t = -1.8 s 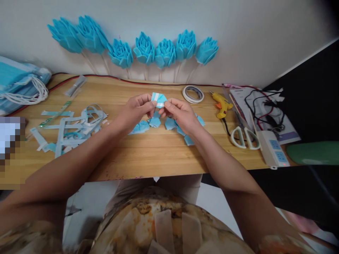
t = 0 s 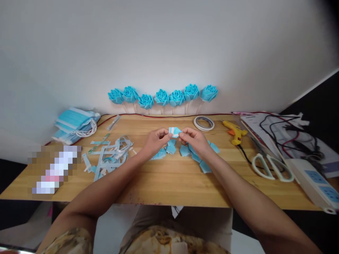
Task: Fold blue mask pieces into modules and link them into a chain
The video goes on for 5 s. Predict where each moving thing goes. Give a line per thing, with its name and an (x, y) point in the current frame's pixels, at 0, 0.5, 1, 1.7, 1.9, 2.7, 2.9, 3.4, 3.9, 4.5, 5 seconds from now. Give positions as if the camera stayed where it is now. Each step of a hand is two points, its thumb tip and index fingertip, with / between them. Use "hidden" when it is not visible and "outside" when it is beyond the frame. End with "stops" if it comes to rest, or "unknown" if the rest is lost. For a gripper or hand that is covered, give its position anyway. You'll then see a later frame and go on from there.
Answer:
folded blue mask module: (175, 132) (176, 133) (176, 132) (178, 130) (177, 131) (177, 131) (177, 130) (177, 130) (181, 127) (177, 133) (176, 131)
left hand: (176, 135)/(167, 140) (179, 135)/(168, 141) (173, 135)/(168, 141) (115, 103)/(106, 93) (120, 102)/(114, 94) (128, 103)/(131, 96) (133, 103)/(137, 97) (157, 109)/(163, 102) (177, 104)/(183, 96) (210, 103)/(219, 94) (175, 127)/(173, 129)
right hand: (177, 133)/(179, 137) (179, 132)/(180, 137) (180, 131)/(181, 138) (182, 128)/(183, 135) (181, 129)/(182, 137) (180, 130)/(182, 137) (181, 129)/(182, 136) (182, 129)/(182, 135) (186, 127)/(186, 132) (183, 133)/(181, 136) (181, 131)/(181, 136)

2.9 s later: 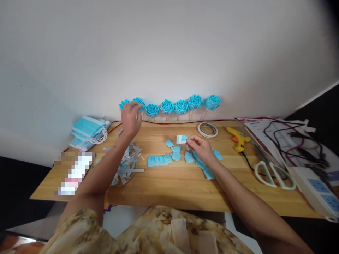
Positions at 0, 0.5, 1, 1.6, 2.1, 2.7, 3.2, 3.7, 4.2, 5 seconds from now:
folded blue mask module: (182, 139) (182, 139) (185, 137) (182, 141) (181, 140) (181, 146) (183, 150) (178, 143) stops
left hand: (140, 113)/(144, 106) (163, 118)/(168, 110) (182, 114)/(188, 105) (213, 113)/(222, 104) (180, 137)/(178, 137) (183, 149)/(178, 151) (184, 151)/(177, 153) (177, 144)/(173, 147) (178, 146)/(176, 149) (176, 148)/(178, 147)
right hand: (185, 139)/(186, 144) (186, 139)/(187, 143) (191, 137)/(190, 141) (187, 142)/(186, 144) (186, 140)/(185, 144) (181, 144)/(185, 147) (182, 144)/(184, 149) (182, 145)/(183, 147) (182, 144)/(182, 147) (181, 147)/(178, 149)

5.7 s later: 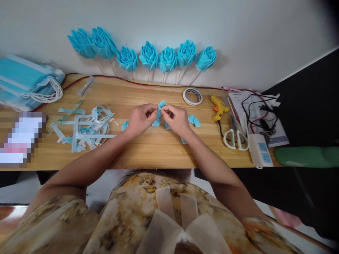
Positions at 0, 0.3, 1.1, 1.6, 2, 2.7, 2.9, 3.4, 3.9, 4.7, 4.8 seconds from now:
folded blue mask module: (162, 105) (161, 105) (159, 101) (157, 104) (159, 108) (158, 114) (159, 112) stops
right hand: (162, 112)/(159, 114) (161, 111)/(160, 114) (163, 106)/(165, 110) (162, 109)/(162, 111) (165, 106)/(161, 107) (159, 111)/(158, 113) stops

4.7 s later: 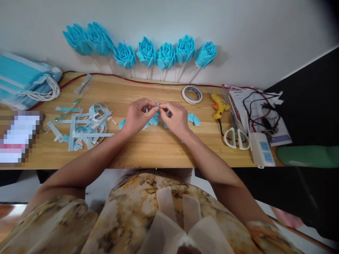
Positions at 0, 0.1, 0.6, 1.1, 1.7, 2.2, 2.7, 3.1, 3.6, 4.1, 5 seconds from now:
folded blue mask module: (158, 107) (158, 107) (159, 106) (162, 101) (153, 109) (153, 114) (154, 113) (153, 129) (152, 132) (148, 131) (148, 132)
chain of linked blue modules: (135, 125) (135, 125) (135, 125) (135, 125) (135, 125) (135, 125) (135, 125) (142, 123) (138, 125) (137, 124) (134, 123)
left hand: (157, 107)/(156, 110) (156, 107)/(155, 110) (151, 105)/(150, 108) (104, 89)/(99, 93) (106, 103)/(110, 97) (153, 109)/(149, 114) (147, 111)/(146, 116) (140, 128)/(140, 129) (134, 130)/(136, 135) (136, 130)/(136, 136) (138, 132)/(142, 135)
right hand: (160, 108)/(157, 111) (160, 108)/(156, 111) (162, 105)/(160, 108) (165, 99)/(164, 102) (157, 107)/(156, 109) (155, 112)/(153, 107) (158, 107)/(160, 111) (155, 122)/(157, 125) (151, 128)/(151, 129) (146, 127)/(147, 130) (145, 127)/(147, 129)

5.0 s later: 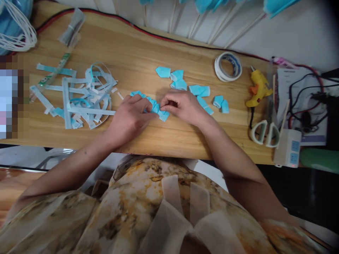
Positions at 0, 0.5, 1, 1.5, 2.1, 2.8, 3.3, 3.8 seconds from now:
left hand: (152, 114)/(156, 118) (154, 115)/(153, 120) (154, 115)/(153, 120) (149, 116)/(155, 120) (154, 118)/(157, 122) (155, 118)/(158, 122) (155, 119)/(153, 124) unknown
right hand: (160, 108)/(162, 110) (169, 103)/(161, 107) (175, 97)/(165, 105) (188, 105)/(174, 111) (173, 118)/(163, 121) (171, 108)/(166, 114) (172, 102)/(165, 108) (166, 105)/(159, 109)

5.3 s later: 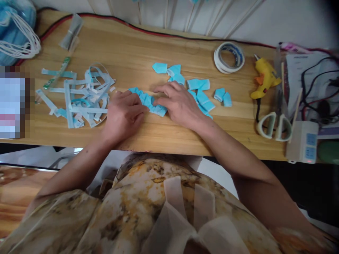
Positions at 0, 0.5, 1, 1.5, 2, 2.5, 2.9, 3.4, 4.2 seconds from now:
left hand: (142, 108)/(146, 112) (143, 109)/(147, 114) (143, 108)/(145, 113) (143, 110)/(145, 116) (128, 100)/(138, 106) (135, 109)/(142, 111) (126, 106)/(137, 108) (129, 107)/(138, 109) (119, 103)/(130, 100)
right hand: (161, 101)/(153, 104) (165, 98)/(153, 100) (168, 98)/(155, 99) (169, 99)/(154, 98) (171, 93)/(153, 93) (157, 94)/(152, 99) (157, 90)/(142, 94) (154, 90)/(144, 95) (148, 91)/(139, 95)

